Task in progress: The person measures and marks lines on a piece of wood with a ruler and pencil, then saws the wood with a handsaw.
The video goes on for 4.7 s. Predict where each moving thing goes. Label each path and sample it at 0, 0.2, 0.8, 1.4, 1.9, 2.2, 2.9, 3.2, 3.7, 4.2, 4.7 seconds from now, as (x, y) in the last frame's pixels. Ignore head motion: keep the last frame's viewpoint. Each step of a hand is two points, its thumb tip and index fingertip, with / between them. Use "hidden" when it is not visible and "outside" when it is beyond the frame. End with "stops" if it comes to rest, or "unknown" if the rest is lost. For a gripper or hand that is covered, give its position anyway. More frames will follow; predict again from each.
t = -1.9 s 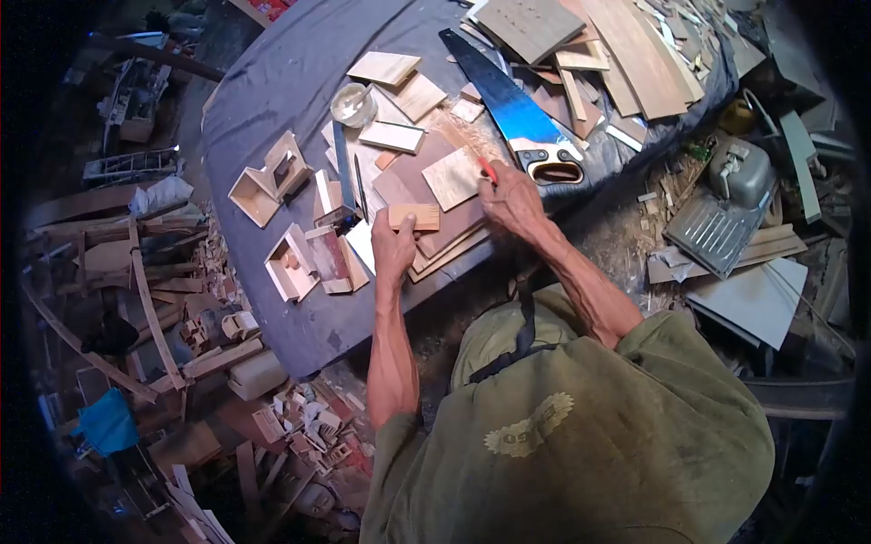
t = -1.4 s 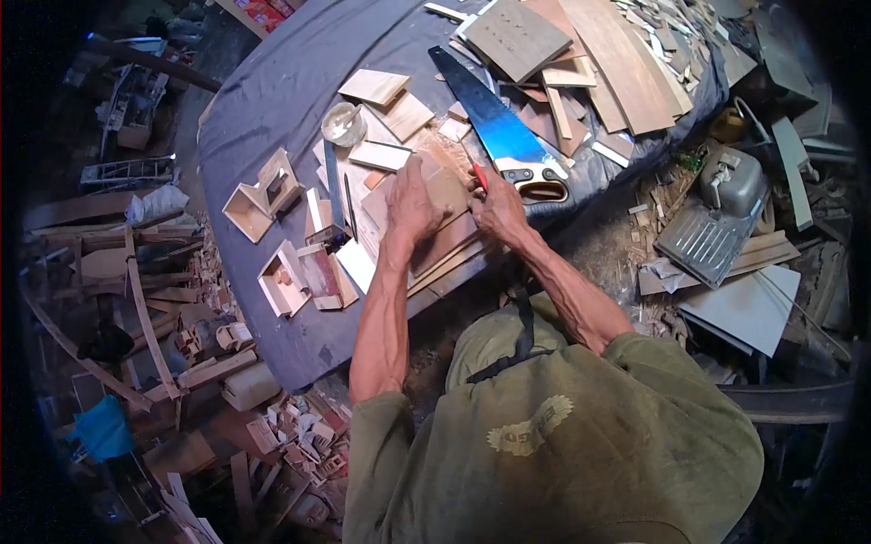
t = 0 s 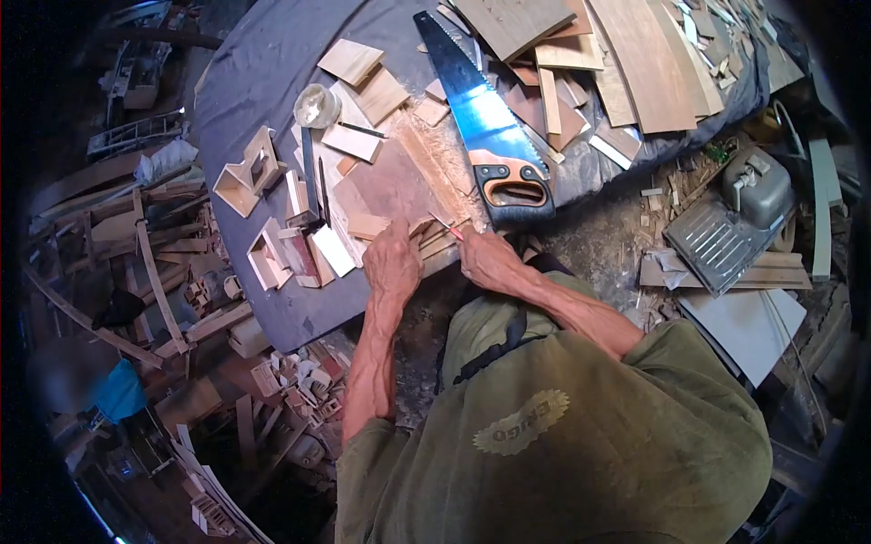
red utility knife: (453, 231) (453, 232) (458, 245) (460, 224) (460, 223) (450, 223) (399, 226) (406, 210) (433, 223) (452, 231) (460, 241)
square wood panel: (419, 228) (420, 230) (425, 233) (409, 237) (413, 257) (411, 258) (390, 232) (387, 237) (398, 245) (426, 232) (428, 228)
left hand: (409, 239)/(403, 232) (409, 242)/(404, 230) (415, 250)/(410, 235) (403, 241)/(402, 221) (402, 260)/(404, 236) (396, 264)/(400, 239) (367, 244)/(365, 239) (370, 250)/(370, 244) (371, 243)/(374, 222) (417, 253)/(410, 240) (412, 244)/(415, 229)
right hand: (462, 249)/(469, 244) (462, 249)/(470, 248) (465, 259)/(470, 252) (458, 234)/(464, 232) (434, 239)/(441, 228) (422, 237)/(433, 246) (399, 234)/(404, 224) (407, 224)/(416, 223) (415, 233)/(427, 238) (427, 237)/(434, 247) (455, 253)/(466, 252)

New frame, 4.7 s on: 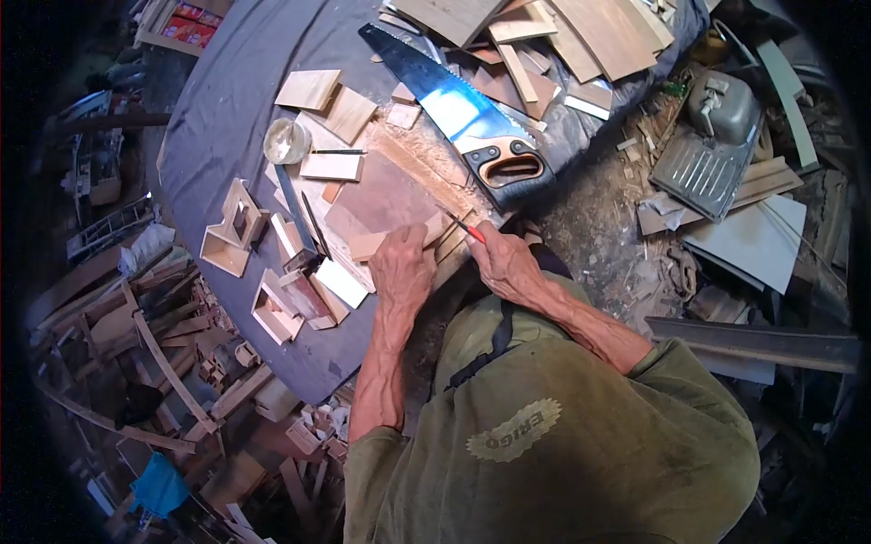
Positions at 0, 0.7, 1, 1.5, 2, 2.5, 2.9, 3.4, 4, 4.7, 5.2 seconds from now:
red utility knife: (472, 231) (461, 237) (459, 234) (459, 228) (461, 228) (457, 231) (460, 230) (449, 221) (488, 223) (455, 207) (423, 210)
square wood panel: (434, 228) (428, 233) (426, 230) (429, 229) (427, 228) (427, 228) (425, 227) (424, 228) (403, 229) (403, 247) (366, 262)
left hand: (424, 247)/(424, 231) (422, 241)/(422, 232) (422, 239)/(421, 230) (423, 240)/(423, 234) (422, 239)/(421, 231) (419, 235)/(421, 225) (420, 238)/(419, 229) (425, 236)/(421, 229) (414, 222)/(401, 217) (404, 248)/(394, 229) (354, 262)/(334, 239)
right hand: (471, 244)/(481, 240) (463, 250)/(473, 244) (463, 245)/(476, 239) (465, 240)/(475, 234) (469, 244)/(478, 243) (460, 240)/(473, 238) (464, 248)/(476, 241) (462, 240)/(469, 231) (486, 236)/(495, 241) (423, 240)/(433, 230) (422, 224)/(424, 214)

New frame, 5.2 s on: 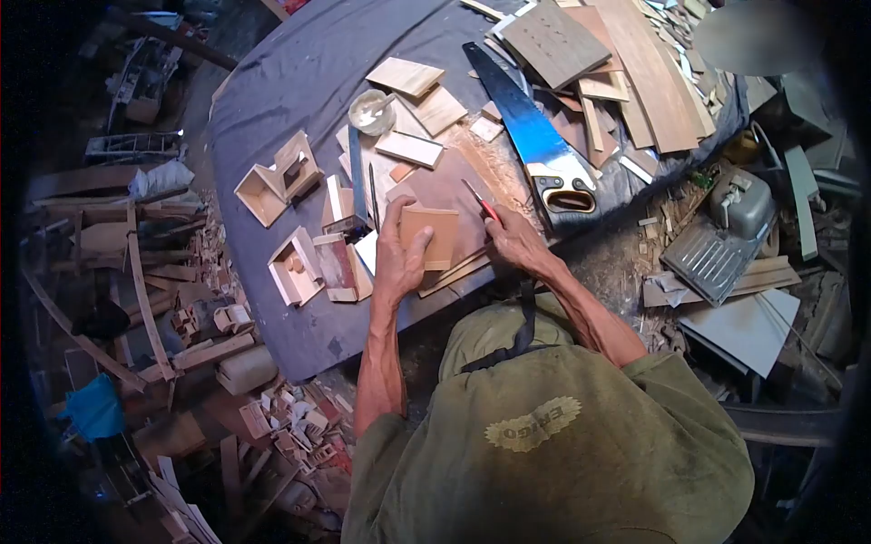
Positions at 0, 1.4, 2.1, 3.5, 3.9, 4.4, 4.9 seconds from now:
red utility knife: (489, 211) (405, 187) (405, 187) (377, 186) (366, 202) (381, 230) (381, 230)
small rectangular wood block: hidden (425, 229) (478, 178) (415, 149) stops
square wood panel: (429, 238) (388, 268) (458, 217) (463, 224) stops
metal try square ruler: (358, 184) (358, 184) (358, 184) (356, 190) (344, 191) (317, 179) (330, 202)
black pencil: (373, 194) (373, 194) (373, 194) (373, 194) (373, 194) (367, 185) (394, 124)
left hand: (427, 229)/(414, 202) (384, 275)/(375, 265) (483, 239)/(469, 216) (353, 223)/(344, 202) (342, 202)/(337, 194) (329, 209)/(321, 200) (358, 249)/(348, 236)
right hand: (489, 220)/(488, 215) (441, 242)/(442, 218) (476, 196)/(500, 175) (382, 199)/(399, 190) (371, 214)/(387, 205) (379, 193)/(390, 190) (395, 142)/(404, 143)

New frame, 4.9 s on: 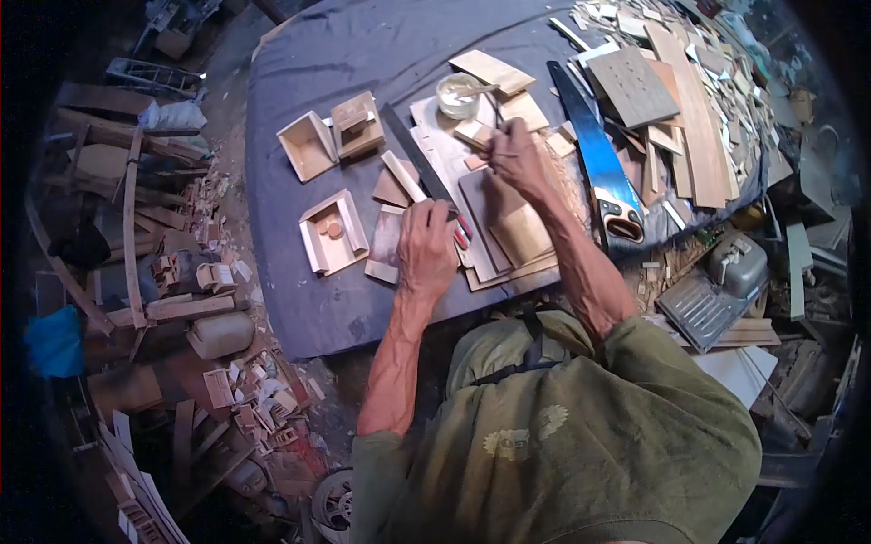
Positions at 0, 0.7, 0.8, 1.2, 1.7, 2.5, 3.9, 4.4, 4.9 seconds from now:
small rectangular wood block: (497, 143) (497, 143) (497, 143) (508, 140) (570, 212) (543, 229) (536, 226) stops
metal try square ruler: (421, 167) (496, 202) (488, 198) (475, 183) (467, 171) stops
black pencil: (498, 113) (567, 184) (547, 156) (526, 136) (594, 214) (567, 229) (573, 230) (571, 231) (560, 206)
left hand: (449, 223)/(444, 207) (538, 254)/(538, 245) (534, 248)/(534, 239) (517, 224)/(515, 218) (541, 254)/(522, 216) (540, 253)/(535, 215) (547, 250)/(532, 191) (549, 251)/(532, 191) (544, 251)/(523, 192)
right hand: (494, 130)/(499, 134) (564, 200)/(568, 186) (538, 175)/(551, 157) (517, 155)/(535, 144) (578, 231)/(591, 219) (558, 254)/(572, 232) (571, 243)/(571, 233) (570, 242)/(569, 235) (558, 226)/(571, 222)

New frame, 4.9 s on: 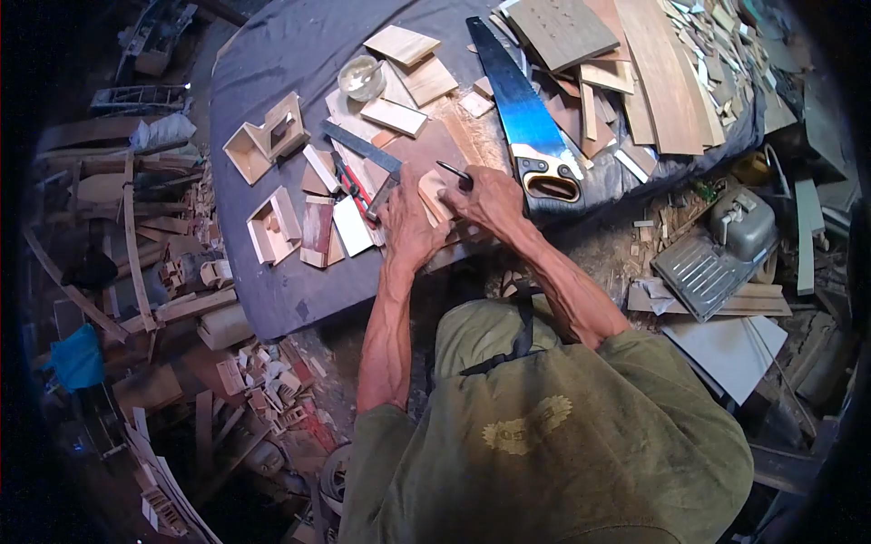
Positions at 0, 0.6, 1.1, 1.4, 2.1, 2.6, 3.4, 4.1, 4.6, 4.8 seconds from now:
small rectangular wood block: (437, 194) (439, 194) (441, 193) (441, 193) (442, 192) (436, 197) (407, 151) (403, 126) stops
square wood panel: (430, 214) (413, 211) (417, 212) (418, 211) (420, 211) (421, 210) (421, 210) (425, 204) stops
metal try square ruler: (372, 152) (372, 152) (372, 152) (372, 152) (372, 152) (372, 152) (372, 152) (370, 152) (372, 162) (413, 189)
black pencil: (456, 173) (462, 165) (463, 129) (406, 141) (408, 148) (437, 179) (501, 164) (466, 193) stops
left hand: (445, 222)/(405, 166) (442, 246)/(428, 206) (456, 232)/(435, 205) (462, 234)/(464, 234) (463, 233)/(462, 229) (387, 226)/(377, 215) (419, 173)/(371, 129) (389, 195)/(378, 189) (395, 215)/(382, 202) (432, 251)/(423, 236)
right hand: (450, 195)/(472, 188) (462, 166)/(464, 170) (441, 136)/(435, 127) (397, 159)/(406, 159) (405, 162)/(394, 158) (436, 197)/(441, 164) (474, 151)/(485, 162) (452, 219)/(448, 191) (458, 215)/(450, 191) (456, 209)/(451, 187)

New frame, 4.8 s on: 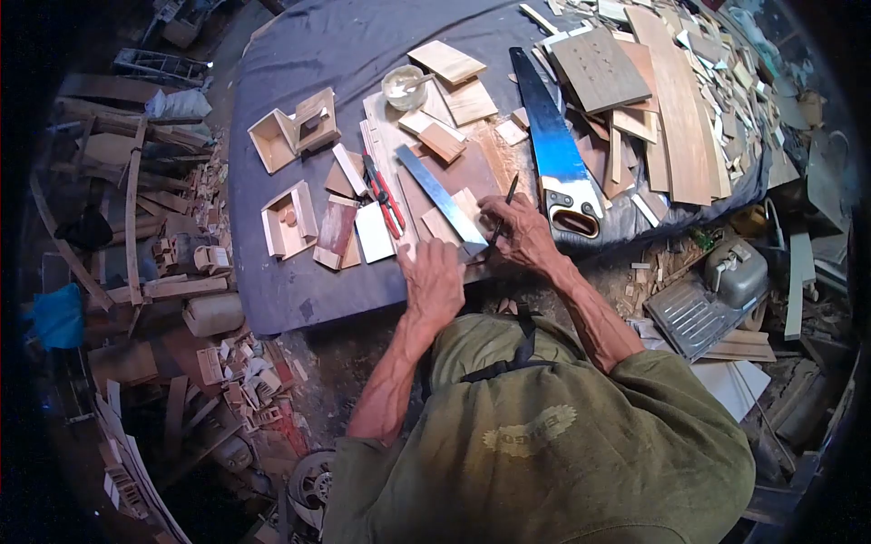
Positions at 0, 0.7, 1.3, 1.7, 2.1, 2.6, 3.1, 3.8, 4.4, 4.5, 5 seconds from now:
black pencil: (502, 215) (486, 223) stops
left hand: (460, 268)/(454, 253) (461, 273)/(455, 262) (458, 273)/(452, 237) (454, 272)/(452, 232) (450, 273)/(453, 233) (447, 273)/(453, 234) (444, 273)/(452, 233) stops
right hand: (489, 231)/(488, 209) (478, 238)/(472, 222) (480, 231)/(472, 211) (487, 234)/(472, 210) (493, 236)/(473, 211) (496, 234)/(475, 209) (497, 234)/(475, 210) (496, 234)/(474, 210) (493, 231)/(477, 219) stops

